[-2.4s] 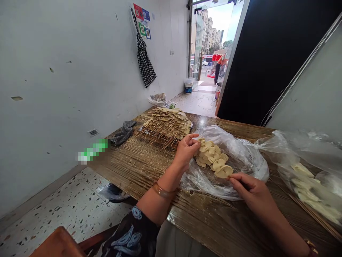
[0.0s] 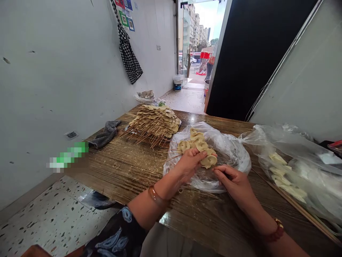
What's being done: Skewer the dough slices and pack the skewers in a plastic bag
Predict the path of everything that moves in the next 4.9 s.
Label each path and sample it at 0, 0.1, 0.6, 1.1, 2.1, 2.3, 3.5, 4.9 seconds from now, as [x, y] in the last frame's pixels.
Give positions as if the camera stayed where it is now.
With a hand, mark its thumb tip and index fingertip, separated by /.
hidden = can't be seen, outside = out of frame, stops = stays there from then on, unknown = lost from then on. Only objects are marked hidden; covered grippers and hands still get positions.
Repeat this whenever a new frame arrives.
bamboo skewer with dough slices: [206, 158] [204, 157] [206, 158] [202, 156] [199, 158] [199, 159] [201, 156] [231, 175]
left hand: [210, 152]/[214, 154] [207, 149]/[212, 152] [209, 151]/[215, 154] [194, 140]/[196, 139] [186, 134]/[187, 136] [187, 136]/[187, 139] [189, 136]/[189, 137] [206, 163]/[206, 166]
right hand: [215, 171]/[211, 173] [214, 171]/[211, 174] [215, 171]/[212, 174] [214, 173]/[211, 176] [212, 174]/[210, 179] [212, 175]/[210, 180] [214, 173]/[211, 177] [235, 208]/[231, 205]

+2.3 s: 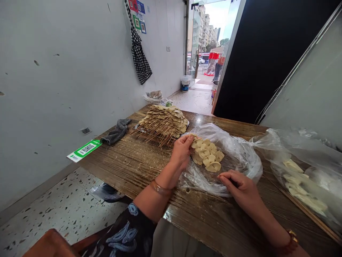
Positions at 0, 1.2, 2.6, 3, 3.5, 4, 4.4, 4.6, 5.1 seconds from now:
bamboo skewer with dough slices: [208, 159] [210, 157] [241, 179] [247, 183] [241, 182] [238, 181] [238, 182] [239, 184] [234, 181]
left hand: [197, 136]/[196, 139] [199, 136]/[198, 137] [215, 164]/[214, 168] [217, 159]/[219, 159] [216, 163]/[216, 163] [212, 154]/[213, 153] [218, 168]/[221, 166] [213, 167]/[218, 166] [216, 165]/[218, 166]
right hand: [221, 177]/[218, 181] [223, 175]/[220, 178] [245, 212]/[241, 209] [251, 218]/[244, 211] [247, 219]/[241, 214] [247, 219]/[241, 215] [247, 219]/[240, 215] [247, 219]/[241, 215] [244, 219]/[238, 217]

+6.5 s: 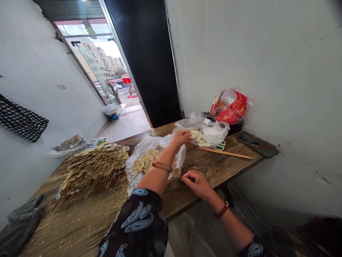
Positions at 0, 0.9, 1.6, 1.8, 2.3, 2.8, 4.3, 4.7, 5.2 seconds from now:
bamboo skewer with dough slices: [172, 168] [177, 164] [173, 169] [172, 172] [172, 172] [172, 170] [168, 175] stops
round dough slice: hidden [165, 170] [147, 163] [146, 163] [146, 162] [145, 162] [145, 163] stops
left hand: [193, 133]/[191, 132] [165, 171]/[167, 171] [148, 162]/[148, 162] [147, 163]/[148, 161] [148, 163]/[147, 161] [147, 165]/[149, 162] [146, 163]/[145, 164] stops
right hand: [184, 178]/[183, 184] [187, 178]/[185, 179] [185, 183]/[185, 185] [185, 186]/[184, 186] [185, 184]/[184, 186] [184, 183]/[184, 185] [182, 187]/[181, 189] stops

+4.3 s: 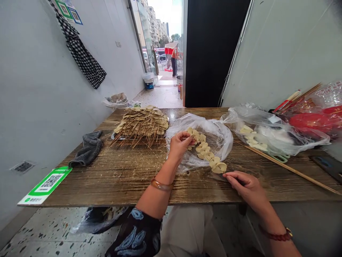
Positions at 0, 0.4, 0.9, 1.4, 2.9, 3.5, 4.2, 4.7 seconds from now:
round dough slice: [192, 136] [194, 137] [192, 137] [192, 139] [193, 138] [194, 138] [200, 140] [200, 142]
left hand: [195, 136]/[191, 137] [196, 138]/[192, 138] [195, 136]/[190, 137] [196, 138]/[191, 138] [195, 139]/[192, 138] [197, 139]/[193, 139] [199, 138]/[201, 139] [202, 141]/[199, 141]

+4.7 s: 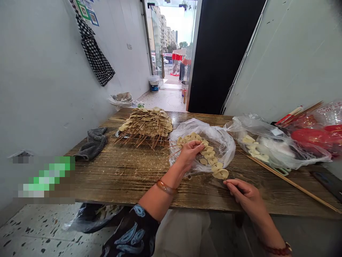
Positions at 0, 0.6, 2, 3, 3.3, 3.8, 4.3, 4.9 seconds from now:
bamboo skewer with dough slices: [213, 162] [215, 162] [203, 152] [202, 151] stops
clear plastic bag of pale dough scraps: [263, 143] [263, 143] [263, 143] [263, 143] [263, 143] [263, 143] [269, 137] [274, 136]
left hand: [207, 146]/[204, 146] [207, 144]/[207, 145] [183, 130]/[183, 132] [186, 132]/[186, 133] [187, 131]/[186, 131] [189, 132]/[187, 132] stops
right hand: [228, 184]/[223, 184] [229, 182]/[224, 183] [212, 166]/[210, 168] [207, 161]/[207, 161] [240, 145]/[237, 143] [272, 148]/[265, 143] [252, 154]/[249, 154] [251, 156]/[249, 156]

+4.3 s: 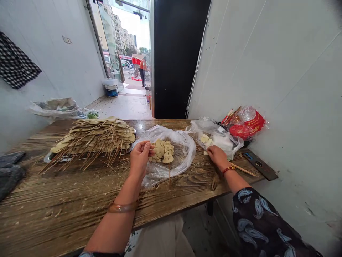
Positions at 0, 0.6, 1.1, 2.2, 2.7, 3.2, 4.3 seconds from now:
clear plastic bag of pale dough scraps: [213, 138] [215, 137] [215, 136] [212, 137] [213, 138] [214, 121] hidden
right hand: [209, 152]/[207, 152] [208, 153]/[207, 154] [212, 147]/[208, 145] [217, 140]/[216, 142] [221, 141]/[223, 132] [227, 111]/[224, 110] unknown

